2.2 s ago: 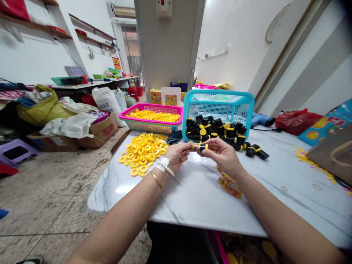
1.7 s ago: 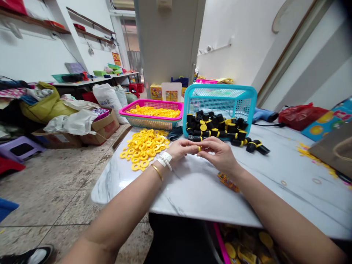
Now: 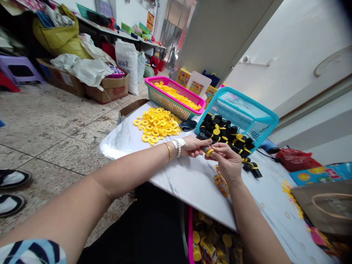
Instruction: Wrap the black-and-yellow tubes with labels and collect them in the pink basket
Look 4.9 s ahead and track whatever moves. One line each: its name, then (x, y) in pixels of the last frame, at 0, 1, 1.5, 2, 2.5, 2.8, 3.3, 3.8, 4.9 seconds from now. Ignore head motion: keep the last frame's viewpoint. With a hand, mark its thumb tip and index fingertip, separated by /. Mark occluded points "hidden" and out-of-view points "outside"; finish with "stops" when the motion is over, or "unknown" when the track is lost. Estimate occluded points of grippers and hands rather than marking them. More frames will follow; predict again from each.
black-and-yellow tube: hidden (228, 149) (219, 150) (216, 150) (216, 150) (216, 150) (216, 150) (216, 150) (219, 141)
colorful printed label sleeve: hidden hidden hidden (225, 168) (210, 140) (212, 142) (215, 144) (211, 140) (206, 139)
left hand: (216, 139)/(207, 152) (210, 148)/(201, 150) (206, 148)/(200, 149) (212, 155)/(205, 156) (214, 139)/(206, 142) (213, 136)/(206, 141) (217, 136)/(210, 143) (213, 138)/(207, 140) (203, 137)/(204, 137)
right hand: (212, 154)/(214, 151) (226, 161)/(222, 157) (215, 152)/(217, 146) (221, 178)/(219, 178) (211, 141)/(212, 134) (218, 141)/(214, 152) (221, 142)/(216, 152) (216, 142)/(213, 143) (220, 142)/(219, 139)

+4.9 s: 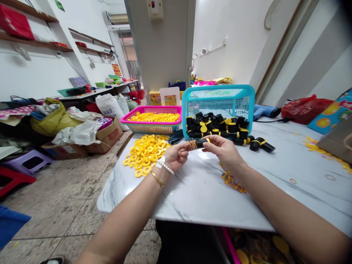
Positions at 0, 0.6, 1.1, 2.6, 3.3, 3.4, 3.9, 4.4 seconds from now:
black-and-yellow tube: (202, 143) (203, 143) (195, 151) (213, 169) hidden hidden hidden hidden
colorful printed label sleeve: (192, 145) (194, 142) (191, 152) (211, 168) hidden hidden hidden hidden
left hand: (189, 144)/(190, 144) (195, 143)/(193, 143) (196, 145)/(197, 152) (211, 157)/(211, 163) (205, 152)/(199, 157) (204, 153)/(199, 157) (204, 154)/(201, 159) (204, 157)/(202, 161)
right hand: (203, 143)/(203, 140) (201, 150)/(204, 139) (198, 156)/(197, 147) (217, 172)/(215, 166) (278, 247)/(262, 237) (268, 223)/(253, 213) (229, 165)/(229, 166) (226, 174)/(223, 168)

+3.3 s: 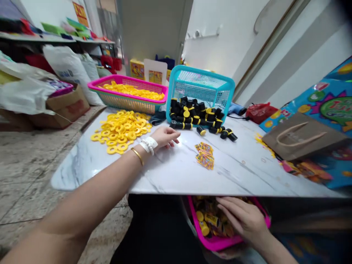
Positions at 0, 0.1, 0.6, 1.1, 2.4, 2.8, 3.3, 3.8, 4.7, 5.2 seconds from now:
black-and-yellow tube: hidden hidden hidden hidden hidden hidden hidden (175, 130) (178, 123) (187, 117)
colorful printed label sleeve: hidden hidden (198, 147) (200, 148) (183, 131) (183, 135) (174, 127) (165, 123) (170, 125) (171, 122)
left hand: (184, 133)/(178, 138) (183, 134)/(178, 138) (183, 135)/(180, 139) (183, 138)/(180, 142) (178, 122)/(179, 131) (183, 129)/(181, 133) (175, 125)/(170, 129) (164, 120)/(164, 122) (167, 121)/(168, 123) (166, 121)/(168, 122)
right hand: (225, 204)/(216, 198) (223, 188)/(215, 181) (202, 147)/(202, 148) (199, 154)/(197, 149) (187, 126)/(187, 137) (185, 128)/(186, 139) (180, 126)/(180, 130) (174, 132)/(172, 127) (177, 124)/(180, 122) (190, 115)/(190, 116)

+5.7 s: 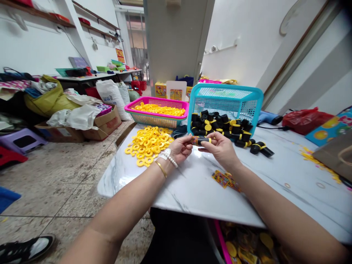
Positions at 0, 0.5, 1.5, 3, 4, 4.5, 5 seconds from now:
black-and-yellow tube: (204, 141) (206, 143) (201, 142) (200, 145) (199, 151) (200, 148) (219, 199)
colorful printed label sleeve: (195, 141) (196, 142) (193, 140) (196, 144) (197, 150) (197, 147) (217, 197)
left hand: (191, 135)/(193, 138) (193, 137)/(193, 140) (203, 142)/(197, 143) (203, 140)/(199, 146) (202, 139)/(199, 150) (201, 136)/(200, 148) (204, 138)/(204, 149)
right hand: (202, 141)/(208, 139) (202, 144)/(208, 141) (203, 147)/(202, 137) (201, 150)/(201, 144) (202, 152)/(199, 144) (205, 148)/(204, 145) (225, 199)/(222, 196)

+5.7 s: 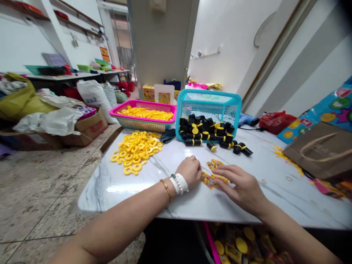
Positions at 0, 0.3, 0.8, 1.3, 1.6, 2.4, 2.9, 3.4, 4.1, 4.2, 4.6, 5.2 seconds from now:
black-and-yellow tube: (212, 147) (212, 147) (212, 147) (212, 147) (212, 147) (208, 143) (204, 140) (196, 151) (191, 153) (190, 152) (190, 150) (193, 156)
colorful printed label sleeve: (208, 180) (206, 179) (190, 158) (198, 151) (196, 151) (190, 149) (184, 148) (186, 150) (186, 153) (188, 151) (186, 150) (191, 155)
left hand: (202, 172)/(200, 171) (194, 157)/(190, 160) (192, 149)/(189, 153) (190, 144)/(191, 152) (193, 147)/(193, 154) (193, 147)/(187, 151) (183, 146)/(183, 147) (185, 145)/(184, 148) (195, 154)/(191, 153) (195, 155)/(192, 153) (194, 150)/(190, 152) (193, 147)/(191, 156)
right hand: (218, 183)/(213, 178) (207, 176)/(211, 181) (190, 149)/(192, 146) (200, 143)/(200, 154) (200, 143)/(199, 153) (205, 141)/(206, 144) (203, 145)/(199, 137) (194, 154)/(190, 146) (192, 156)/(189, 146) (192, 156)/(189, 145) (191, 156)/(191, 151) (196, 158)/(195, 153)

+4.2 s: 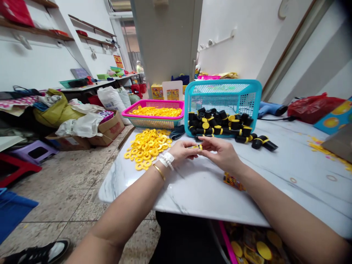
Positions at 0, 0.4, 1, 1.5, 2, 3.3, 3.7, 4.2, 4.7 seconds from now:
black-and-yellow tube: (197, 147) (198, 146) (201, 151) (202, 152) (203, 152) (201, 155) (201, 155) (242, 227) hidden
colorful printed label sleeve: (195, 147) (194, 146) (198, 151) (199, 151) (199, 151) (198, 154) (199, 153) (243, 225) hidden
left hand: (203, 150)/(200, 150) (202, 146)/(199, 148) (200, 143)/(199, 152) (199, 146)/(200, 154) (199, 140)/(201, 154) (200, 142)/(202, 156) (202, 142)/(202, 156) (204, 145)/(202, 151) (210, 155)/(202, 154)
right hand: (200, 152)/(197, 140) (199, 152)/(199, 146) (204, 154)/(203, 148) (205, 153)/(203, 146) (206, 157)/(206, 152) (203, 157)/(202, 153) (203, 156)/(202, 152) (247, 242)/(243, 232) (272, 250)/(257, 234)

